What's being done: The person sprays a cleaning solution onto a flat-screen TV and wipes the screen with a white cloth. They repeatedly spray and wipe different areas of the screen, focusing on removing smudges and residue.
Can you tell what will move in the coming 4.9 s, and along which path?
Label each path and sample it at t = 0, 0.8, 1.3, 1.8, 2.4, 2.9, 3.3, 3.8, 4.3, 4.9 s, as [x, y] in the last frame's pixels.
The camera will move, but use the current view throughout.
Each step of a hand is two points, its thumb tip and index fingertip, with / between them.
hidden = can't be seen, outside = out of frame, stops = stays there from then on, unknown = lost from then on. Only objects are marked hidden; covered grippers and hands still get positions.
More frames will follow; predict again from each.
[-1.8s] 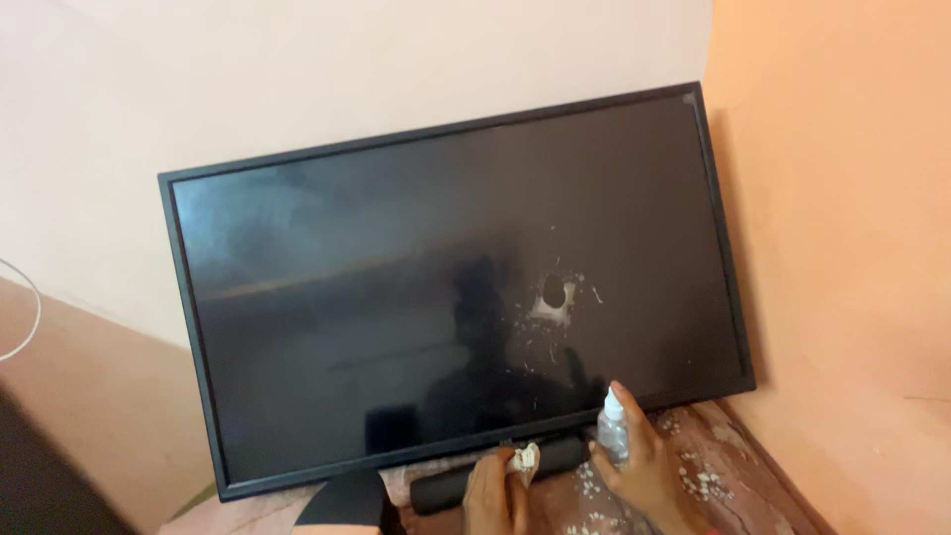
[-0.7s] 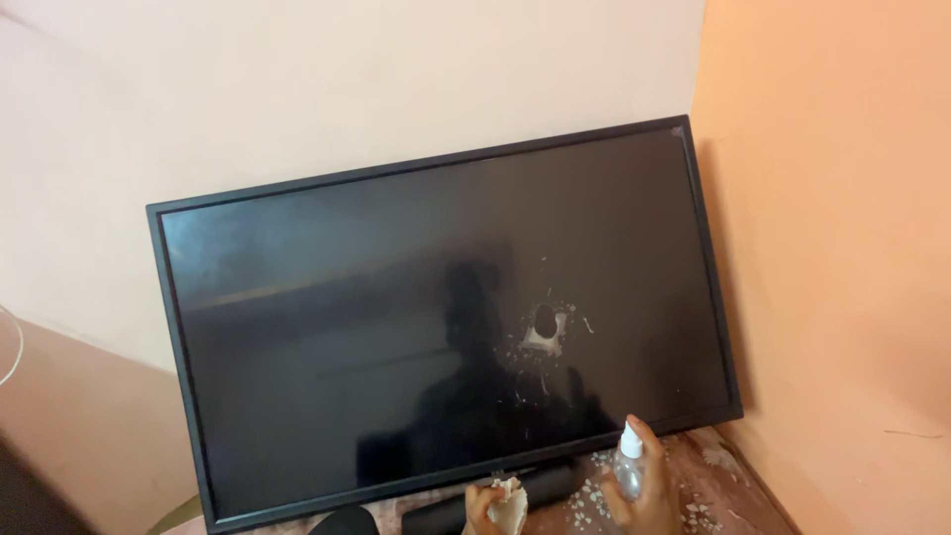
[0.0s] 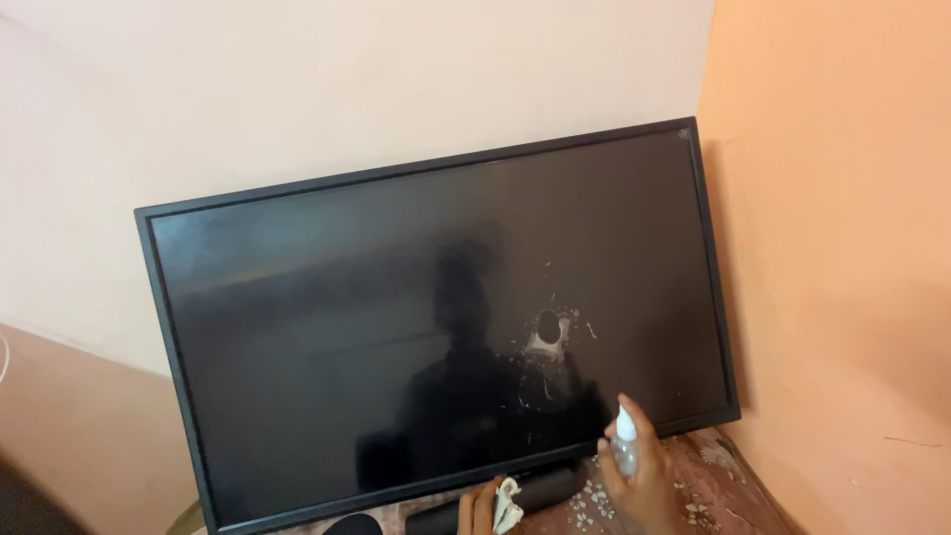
small clear spray bottle with white nozzle: [626, 452] [642, 301] [662, 413] [706, 490] [784, 313] [731, 424] [791, 479] [599, 509] [548, 527] [548, 524]
white cloth: [507, 505] [494, 518] [493, 516] [492, 517] [489, 506] [487, 504] [494, 504] [491, 503] [490, 519] [611, 499]
left hand: [503, 482]/[496, 482] [481, 512]/[485, 489] [494, 511]/[487, 493] [490, 511]/[487, 498] [491, 501]/[484, 486] [488, 498]/[485, 486] [492, 497]/[490, 485] [494, 499]/[487, 483] [494, 517]/[484, 490] [551, 527]/[493, 489]
right hand: [604, 446]/[626, 401] [628, 287]/[661, 233] [640, 396]/[670, 346] [689, 478]/[716, 424] [773, 296]/[829, 248] [713, 404]/[760, 361] [773, 458]/[833, 426] [580, 517]/[605, 460] outside/[567, 468] [622, 496]/[630, 478]

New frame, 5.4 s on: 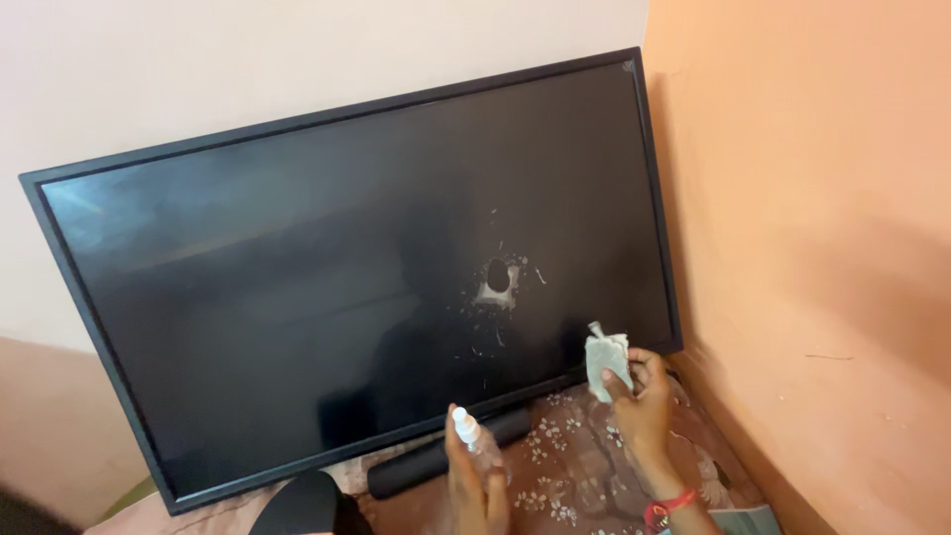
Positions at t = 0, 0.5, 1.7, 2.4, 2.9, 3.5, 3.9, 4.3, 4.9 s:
small clear spray bottle with white nozzle: [480, 453] [485, 419] [491, 428] [483, 424] stops
white cloth: [608, 364] [658, 319] [628, 299] [543, 304] [577, 297] [582, 310] [637, 316] [581, 356] [590, 354]
left hand: [490, 465]/[450, 413] [499, 422]/[460, 383] [501, 430]/[464, 394] [494, 424]/[455, 385] [495, 426]/[460, 388] [494, 426]/[458, 386] [490, 425]/[456, 387] stops
right hand: [607, 368]/[622, 353] [657, 323]/[664, 310] [625, 318]/[619, 290] [542, 315]/[531, 311] [579, 315]/[574, 286] [593, 325]/[585, 313] [643, 333]/[630, 314] [590, 373]/[579, 356] [603, 374]/[591, 357]

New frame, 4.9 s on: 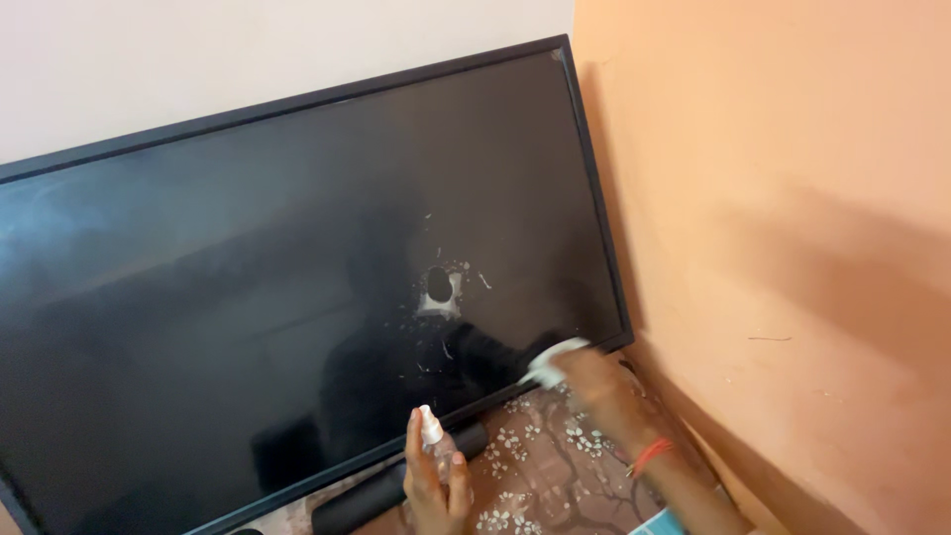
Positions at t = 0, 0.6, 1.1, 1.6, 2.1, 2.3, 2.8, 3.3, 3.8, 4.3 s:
small clear spray bottle with white nozzle: [441, 452] [442, 454] [446, 458] [472, 470] [501, 484] [454, 474] [420, 482] [413, 491] stops
white cloth: [553, 363] [523, 376] [489, 374] [485, 360] [556, 354] [518, 344] [513, 351] [497, 384] [425, 410] [380, 417]
left hand: [450, 456]/[412, 418] [451, 456]/[411, 415] [472, 453]/[411, 412] [586, 517]/[589, 466] [519, 472]/[513, 431] [481, 459]/[436, 424] [438, 463]/[392, 435] [427, 472]/[380, 444] stops
right hand: [567, 383]/[554, 366] [539, 386]/[522, 374] [508, 387]/[488, 371] [498, 378]/[480, 355] [562, 378]/[548, 354] [528, 361]/[514, 343] [536, 368]/[510, 349] [523, 404]/[492, 386] [454, 421]/[422, 414] [420, 426]/[384, 416]

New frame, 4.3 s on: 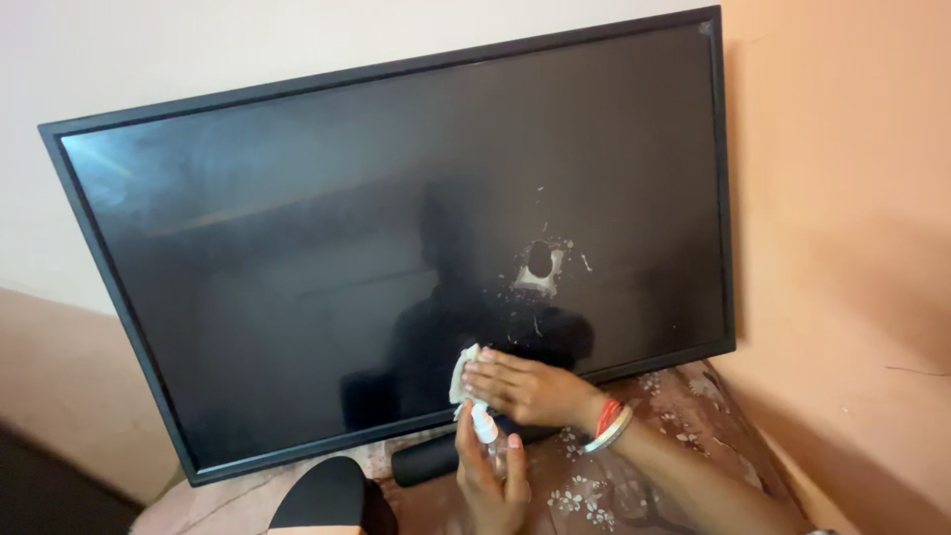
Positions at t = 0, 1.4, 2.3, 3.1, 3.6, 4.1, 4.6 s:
white cloth: [465, 379] [454, 374] [489, 381] [468, 391] [455, 362] [481, 317] [516, 303]
right hand: [501, 395]/[470, 378] [492, 396]/[460, 378] [504, 399]/[488, 380] [481, 403]/[458, 388] [476, 375]/[453, 359] [502, 339]/[484, 323] [538, 329]/[518, 309]

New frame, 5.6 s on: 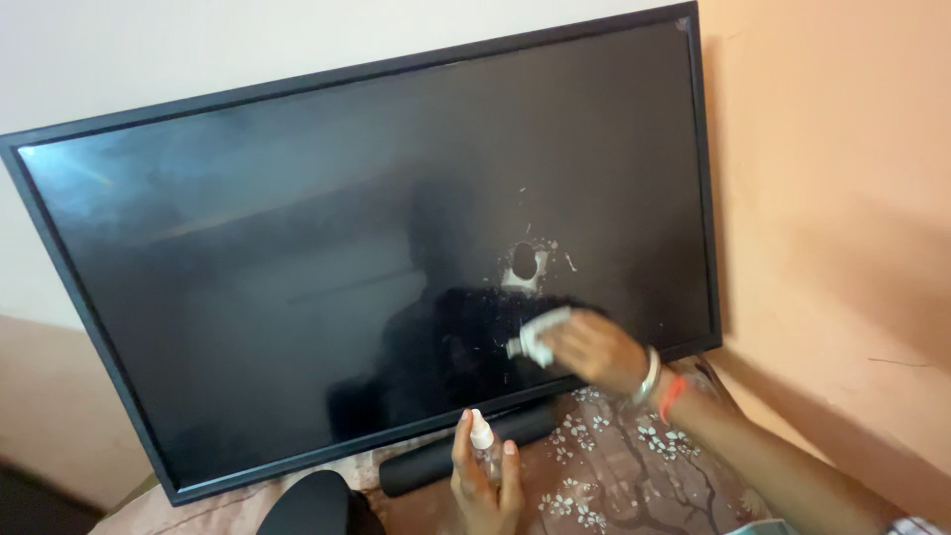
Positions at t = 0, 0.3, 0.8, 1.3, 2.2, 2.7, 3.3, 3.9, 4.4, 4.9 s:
small clear spray bottle with white nozzle: [489, 458] [489, 460] [503, 457] [551, 438] [538, 431] stops
white cloth: [541, 336] [563, 287] [571, 283] [601, 274] [637, 291] [652, 286] [670, 256] [674, 241] [682, 260] [572, 273]
left hand: [506, 444]/[463, 414] [505, 447]/[465, 415] [520, 444]/[480, 410] [572, 427]/[539, 390] [556, 422]/[517, 387] [556, 424]/[517, 390] [553, 427]/[515, 393] [552, 427]/[512, 390] stops
right hand: [557, 349]/[545, 338] [582, 311]/[567, 299] [593, 300]/[576, 289] [617, 291]/[606, 278] [658, 301]/[646, 292] [668, 301]/[656, 291] [690, 272]/[676, 264] [692, 259]/[677, 250] [700, 276]/[688, 267] [587, 288]/[574, 273]

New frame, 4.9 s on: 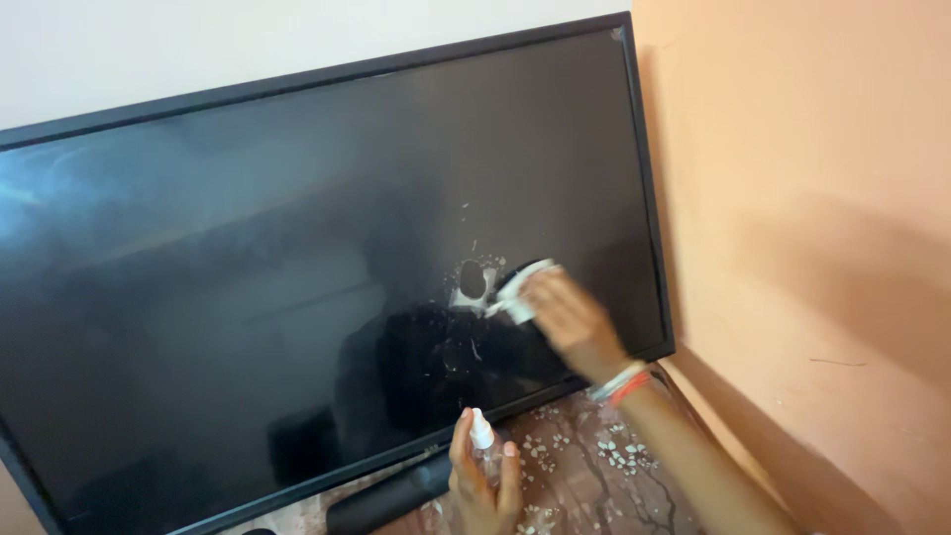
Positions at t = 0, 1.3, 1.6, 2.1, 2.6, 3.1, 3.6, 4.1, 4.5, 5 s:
small clear spray bottle with white nozzle: [489, 456] [478, 459] [471, 459] [474, 457] [473, 467] [475, 468] [479, 466] [494, 474] [477, 470] [475, 470]
white cloth: [522, 291] [447, 278] [427, 313] [436, 267] [401, 248] [368, 255] [362, 305] [385, 407] [371, 335] [413, 218]
left hand: [504, 446]/[461, 414] [494, 443]/[444, 418] [485, 443]/[434, 420] [490, 444]/[438, 421] [488, 452]/[438, 427] [492, 452]/[446, 427] [499, 453]/[452, 427] [514, 460]/[478, 441] [492, 453]/[468, 443] [487, 450]/[486, 455]
right hand: [538, 306]/[523, 291] [454, 301]/[444, 286] [446, 333]/[430, 320] [448, 290]/[436, 279] [426, 270]/[400, 254] [390, 284]/[368, 269] [390, 318]/[370, 310] [413, 410]/[390, 405] [395, 353]/[372, 342] [431, 243]/[410, 226]

